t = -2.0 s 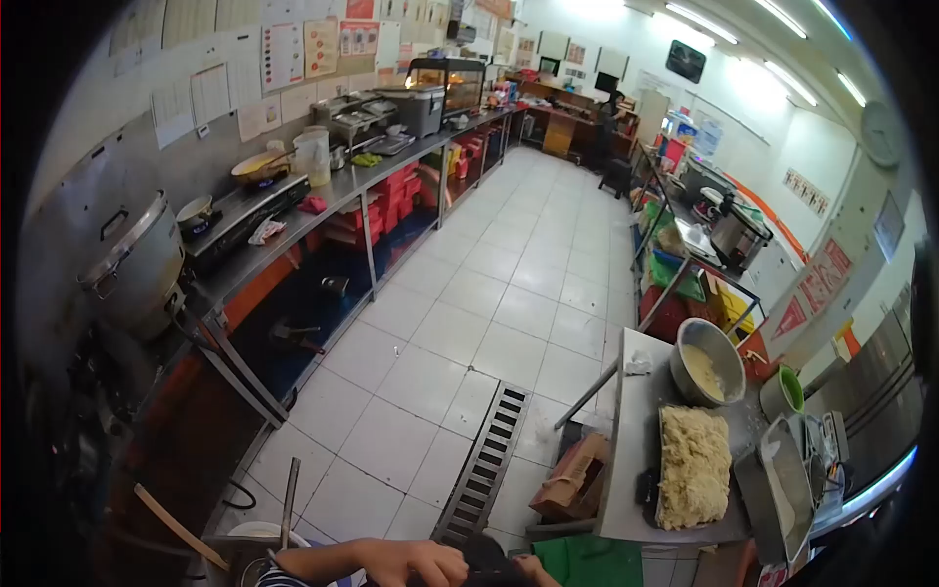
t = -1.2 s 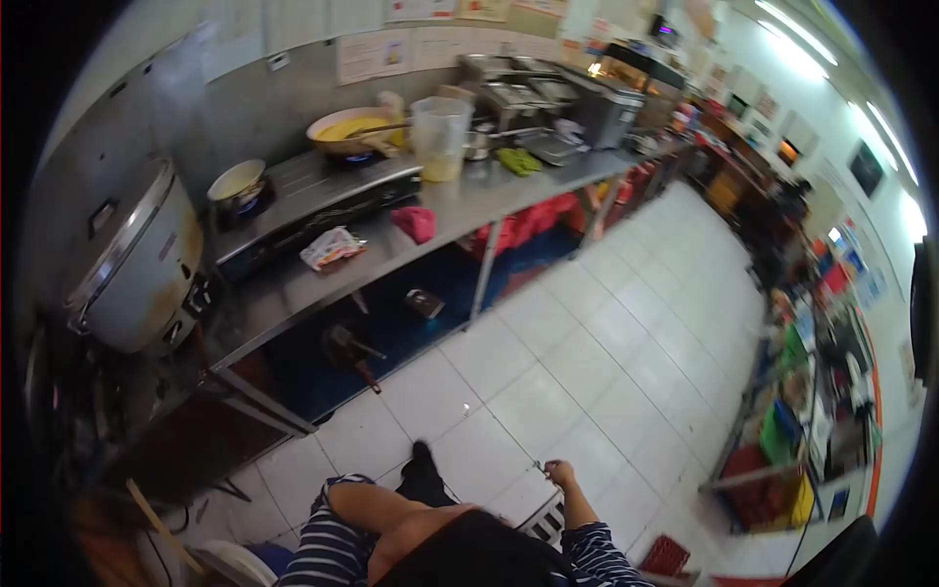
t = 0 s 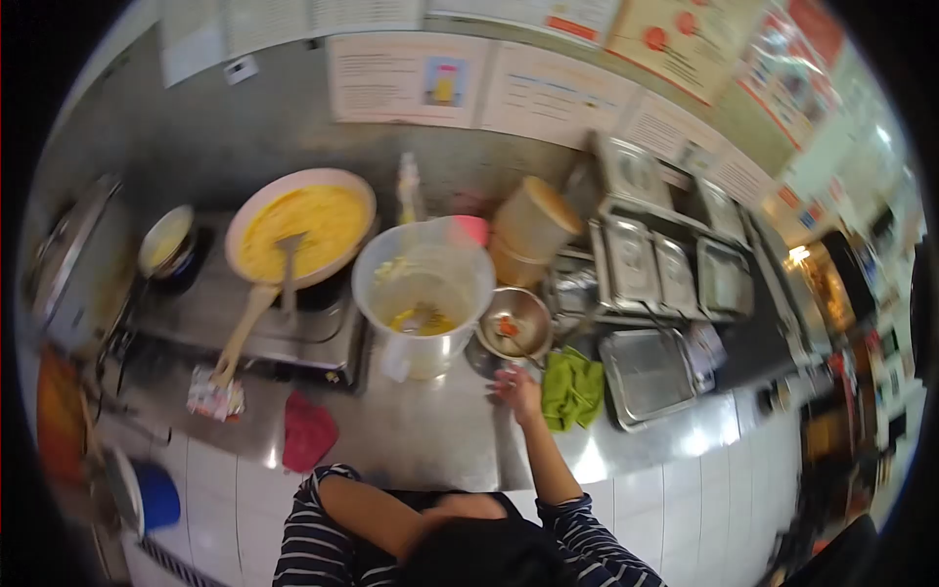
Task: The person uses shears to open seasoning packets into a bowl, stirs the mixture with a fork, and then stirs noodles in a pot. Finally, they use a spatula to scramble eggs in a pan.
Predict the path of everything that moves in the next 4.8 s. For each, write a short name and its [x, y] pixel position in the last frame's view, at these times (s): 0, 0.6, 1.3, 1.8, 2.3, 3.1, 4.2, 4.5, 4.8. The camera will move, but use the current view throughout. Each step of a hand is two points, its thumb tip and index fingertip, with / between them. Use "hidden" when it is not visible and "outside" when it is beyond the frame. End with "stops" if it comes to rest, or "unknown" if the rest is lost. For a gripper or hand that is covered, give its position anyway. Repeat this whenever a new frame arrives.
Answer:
small steel mixing bowl: [514, 326] [505, 365] [485, 427] [469, 420] stops
clear plastic measuring jug: [424, 293] [424, 293] [424, 293] [424, 293] [425, 296] [442, 276] stops
silver foil seasoning sachet: hidden hidden hidden hidden hidden hidden [283, 417] [339, 428] [381, 441]
orange and black sauce sachet: hidden hidden hidden hidden hidden hidden [332, 436] [392, 428] [380, 457]
right hand: [519, 368]/[508, 366] [513, 405]/[504, 406] [510, 488]/[505, 481] unknown

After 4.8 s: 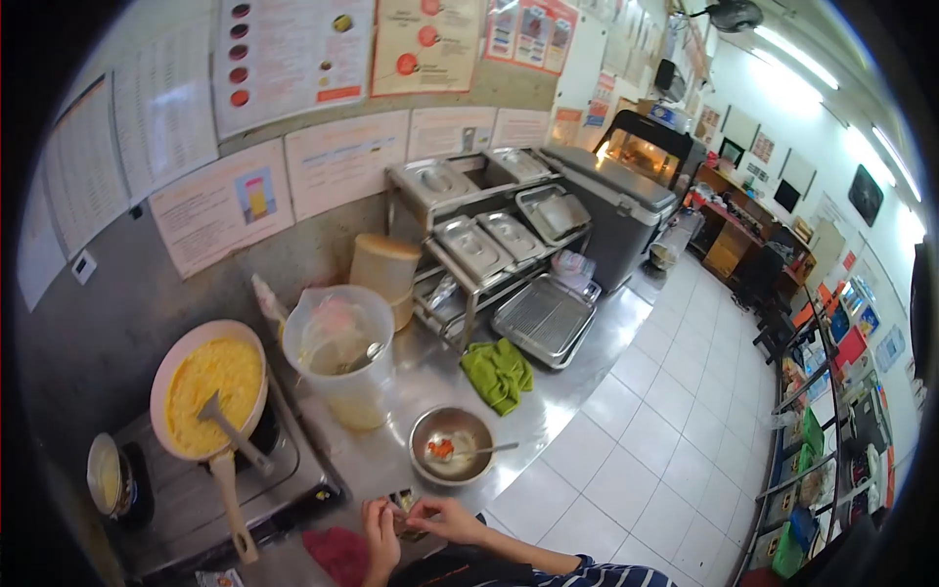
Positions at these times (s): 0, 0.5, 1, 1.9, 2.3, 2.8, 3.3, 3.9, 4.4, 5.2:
silver foil seasoning sachet: [402, 506] [529, 423] [528, 434] [459, 563] outside outside hidden hidden hidden outside
orange and black sauce sachet: [409, 528] [397, 504] stops
left hand: [395, 513]/[388, 505] [473, 438]/[471, 430] [522, 439]/[515, 437] [451, 565]/[448, 564] outside outside unknown
right hand: [413, 522]/[411, 517] [522, 416]/[526, 420] [537, 431]/[534, 426] [455, 563]/[426, 560] outside outside unknown

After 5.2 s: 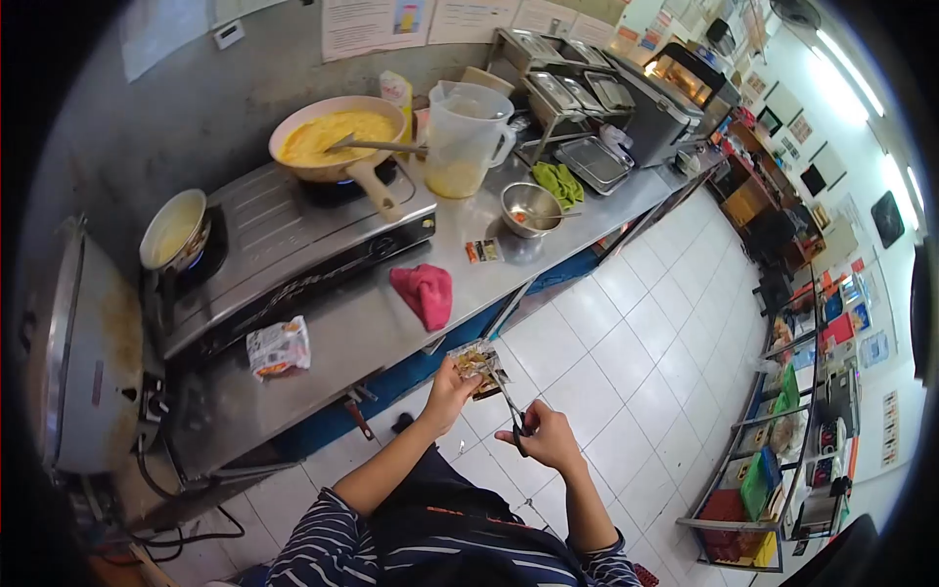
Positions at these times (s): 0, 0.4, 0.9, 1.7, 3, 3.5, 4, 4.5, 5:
black-handled kitchen shears: [514, 412] [531, 291] [512, 243] [505, 253] [515, 252] stops
silver foil seasoning sachet: [478, 365] [503, 260] [490, 231] [495, 212] [528, 195] [528, 198] [529, 200] [530, 194] [479, 220]
left hand: [479, 375]/[474, 357] [506, 268]/[503, 254] [491, 232]/[492, 224] [492, 209]/[488, 202] [527, 193]/[524, 189] [529, 196]/[524, 196] [525, 197]/[523, 196] [530, 195]/[527, 195] [477, 221]/[476, 228]
right hand: [498, 438]/[535, 428] [523, 304]/[555, 304] [506, 245]/[530, 246] [521, 256]/[519, 252] [534, 189]/[528, 188] [533, 192]/[530, 193] [533, 195]/[530, 196] [533, 196]/[532, 195] [535, 221]/[535, 219]

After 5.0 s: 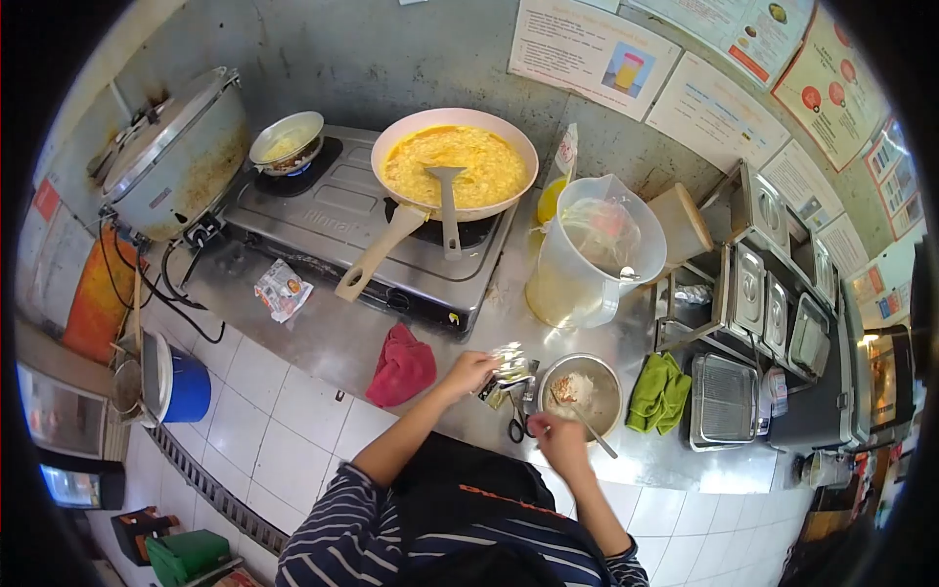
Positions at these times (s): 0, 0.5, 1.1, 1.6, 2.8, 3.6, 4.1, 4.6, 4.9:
black-handled kitchen shears: [519, 420] [516, 430] [490, 410] [459, 385] [435, 409] [438, 399] [439, 392] [448, 388] [468, 385]
silver foil seasoning sachet: [508, 362] [454, 358] stops
orange and black sauce sachet: [491, 390] [494, 391] [451, 399] [428, 370] [425, 360] [430, 359] [430, 368] [432, 370] [424, 365]
left hand: [499, 362]/[498, 366] [486, 382]/[483, 358] [454, 394]/[464, 378] [414, 359]/[424, 362] [405, 348]/[423, 358] [412, 347]/[429, 360] [413, 350]/[429, 364] [418, 353]/[431, 369] [413, 356]/[426, 374]
right hand: [537, 424]/[542, 422] [508, 443]/[523, 446] [472, 403]/[476, 402] [439, 388]/[446, 390] [408, 428]/[448, 441] [413, 416]/[449, 428] [413, 406]/[453, 421] [429, 400]/[463, 412] [443, 399]/[476, 414]

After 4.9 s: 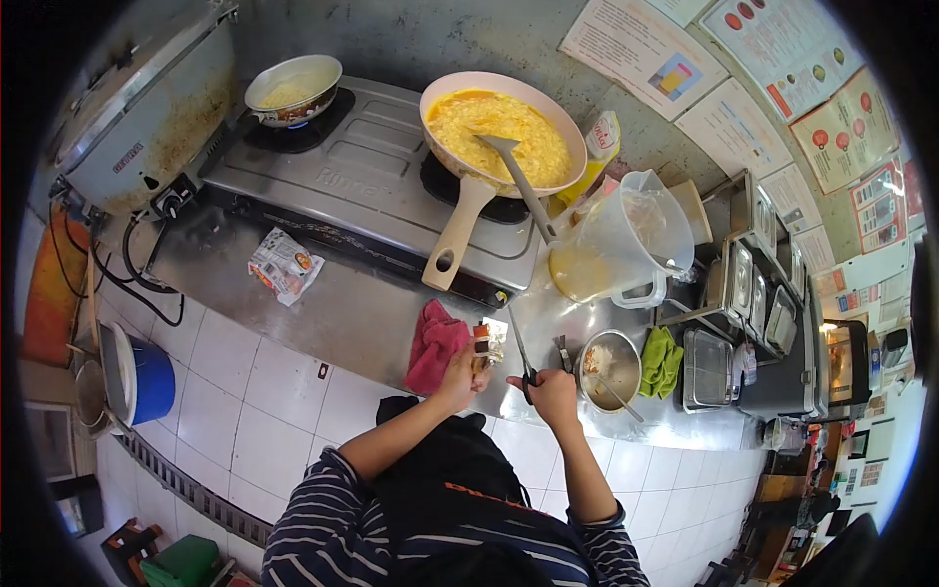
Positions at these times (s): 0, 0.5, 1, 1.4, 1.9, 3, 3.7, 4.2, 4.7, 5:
black-handled kitchen shears: [525, 365] [514, 369] [505, 372] stops
orange and black sauce sachet: [481, 348] [620, 359] [623, 369] [619, 366] [624, 359] [615, 376] [615, 371] stops
left hand: [474, 340]/[488, 358] [621, 348]/[612, 348] [625, 363]/[624, 359] [614, 357]/[611, 355] [619, 355]/[610, 358] [617, 375]/[617, 381] [615, 372]/[616, 378] [623, 376]/[624, 380] [617, 378]/[622, 383] [615, 375]/[621, 380]
right hand: [509, 383]/[539, 393] [509, 397]/[513, 397] [631, 369]/[632, 365] [631, 363]/[631, 362] [625, 376]/[610, 384] [630, 376]/[630, 386] [624, 374]/[624, 382] [629, 360]/[627, 369] stops

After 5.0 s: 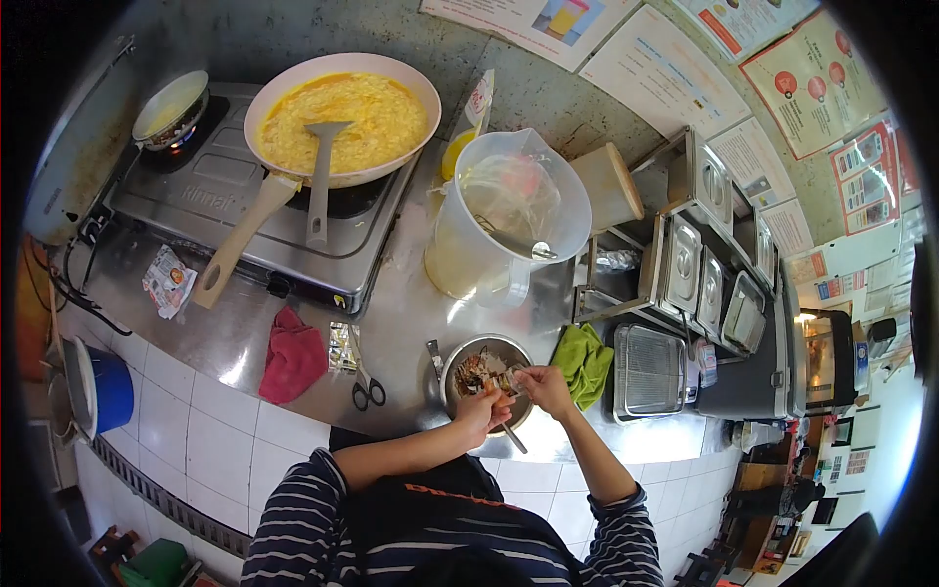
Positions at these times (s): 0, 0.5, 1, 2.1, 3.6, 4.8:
white instant noodle wrapper: [169, 280] [169, 280] [169, 280] [265, 324] [242, 344] [260, 348]
left hand: [496, 389]/[506, 396] [484, 388]/[502, 394] [213, 340]/[210, 330] [245, 323]/[256, 316] [224, 325]/[231, 306] [218, 320]/[235, 307]
right hand: [518, 373]/[516, 380] [520, 370]/[520, 374] [526, 389]/[524, 390] [255, 343]/[262, 345] [337, 356]/[344, 350] [397, 349]/[400, 349]

